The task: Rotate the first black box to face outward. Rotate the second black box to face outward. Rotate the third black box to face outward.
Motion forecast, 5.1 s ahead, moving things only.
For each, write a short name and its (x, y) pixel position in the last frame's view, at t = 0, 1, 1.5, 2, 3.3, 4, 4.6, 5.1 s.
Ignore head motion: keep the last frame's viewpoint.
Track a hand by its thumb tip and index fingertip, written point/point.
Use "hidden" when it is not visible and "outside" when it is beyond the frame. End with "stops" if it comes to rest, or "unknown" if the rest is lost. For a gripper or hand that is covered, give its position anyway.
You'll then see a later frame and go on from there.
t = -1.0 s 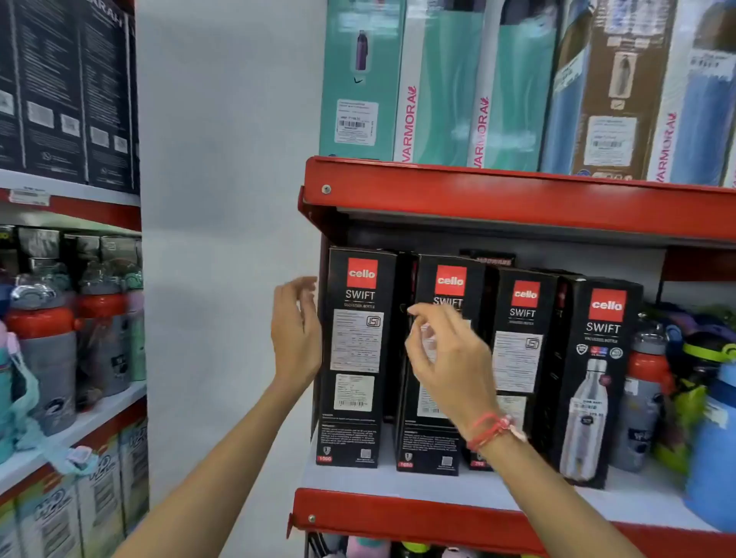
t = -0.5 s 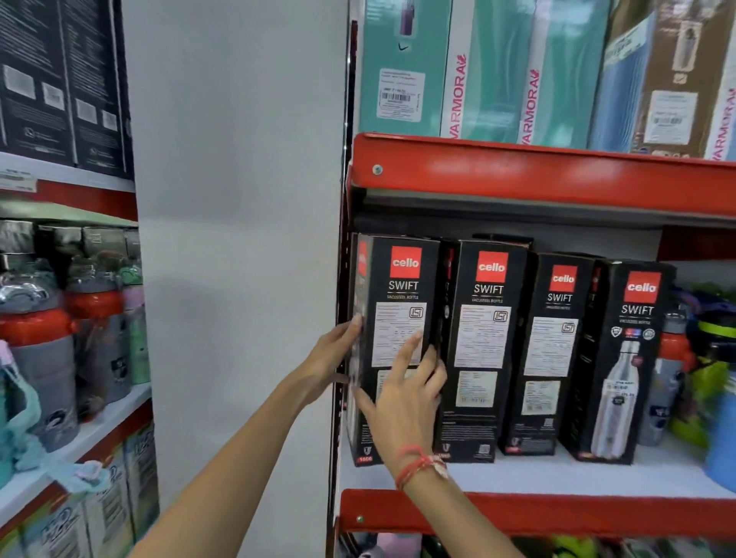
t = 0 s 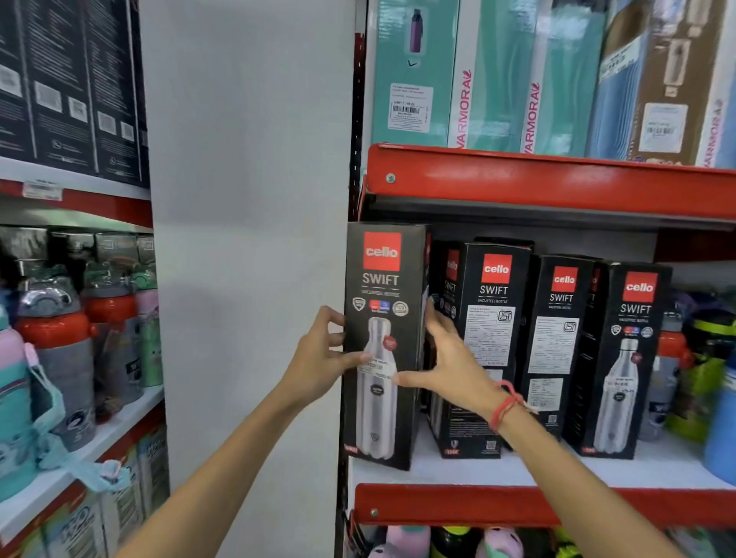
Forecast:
black Cello Swift bottle box: (384, 345) (400, 348) (396, 346) (396, 346) (396, 346) (396, 346) (396, 346) (411, 344)
black Cello Swift bottle box: (481, 349) (481, 350) (518, 342) (491, 347) stops
black Cello Swift bottle box: (552, 349) (552, 349) (552, 349) (552, 349) (590, 354) (552, 349) (547, 347) (547, 347)
left hand: (366, 351)/(346, 331) (397, 341)/(378, 314) (504, 369)/(457, 313) (490, 383)/(451, 304) (617, 399)/(547, 309) (551, 372)/(538, 307) (514, 335)/(504, 312) (390, 386)/(375, 361)
right hand: (389, 378)/(423, 294) (443, 352)/(514, 301) (519, 364)/(581, 279) (508, 352)/(526, 272) (635, 371)/(657, 288) (568, 346)/(587, 288) (561, 333)/(552, 306) (409, 399)/(441, 368)

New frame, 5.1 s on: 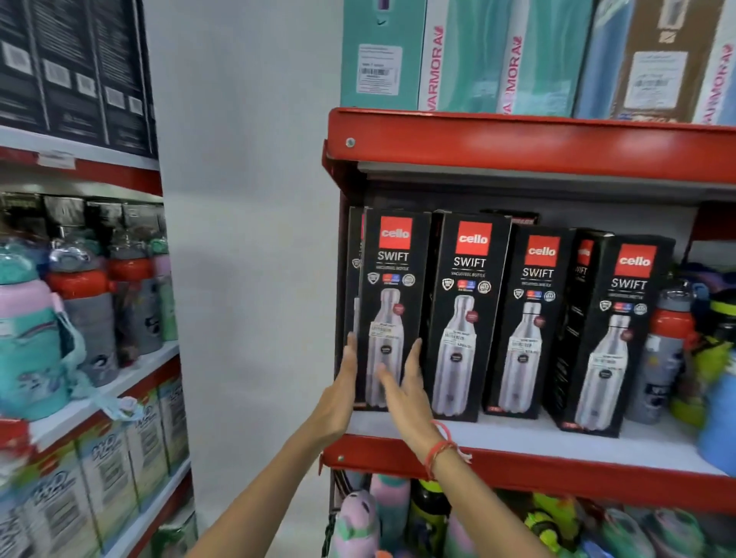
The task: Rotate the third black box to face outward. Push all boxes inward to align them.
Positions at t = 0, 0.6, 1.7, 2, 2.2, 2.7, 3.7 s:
black Cello Swift bottle box: (463, 316) (463, 316) (468, 323) (474, 327) stops
black Cello Swift bottle box: (528, 322) (528, 322) (528, 322) (528, 322) (528, 322) (532, 322) (557, 341)
left hand: (353, 345)/(350, 325) (336, 385)/(344, 350) (466, 397)/(427, 370) (454, 414)/(431, 380) (456, 413)/(435, 386) (550, 371)/(506, 358) (583, 417)/(517, 401)
right hand: (377, 360)/(416, 334) (404, 394)/(419, 360) (495, 409)/(492, 382) (509, 431)/(499, 399) (511, 429)/(500, 398) (553, 385)/(555, 375) (591, 420)/(583, 391)

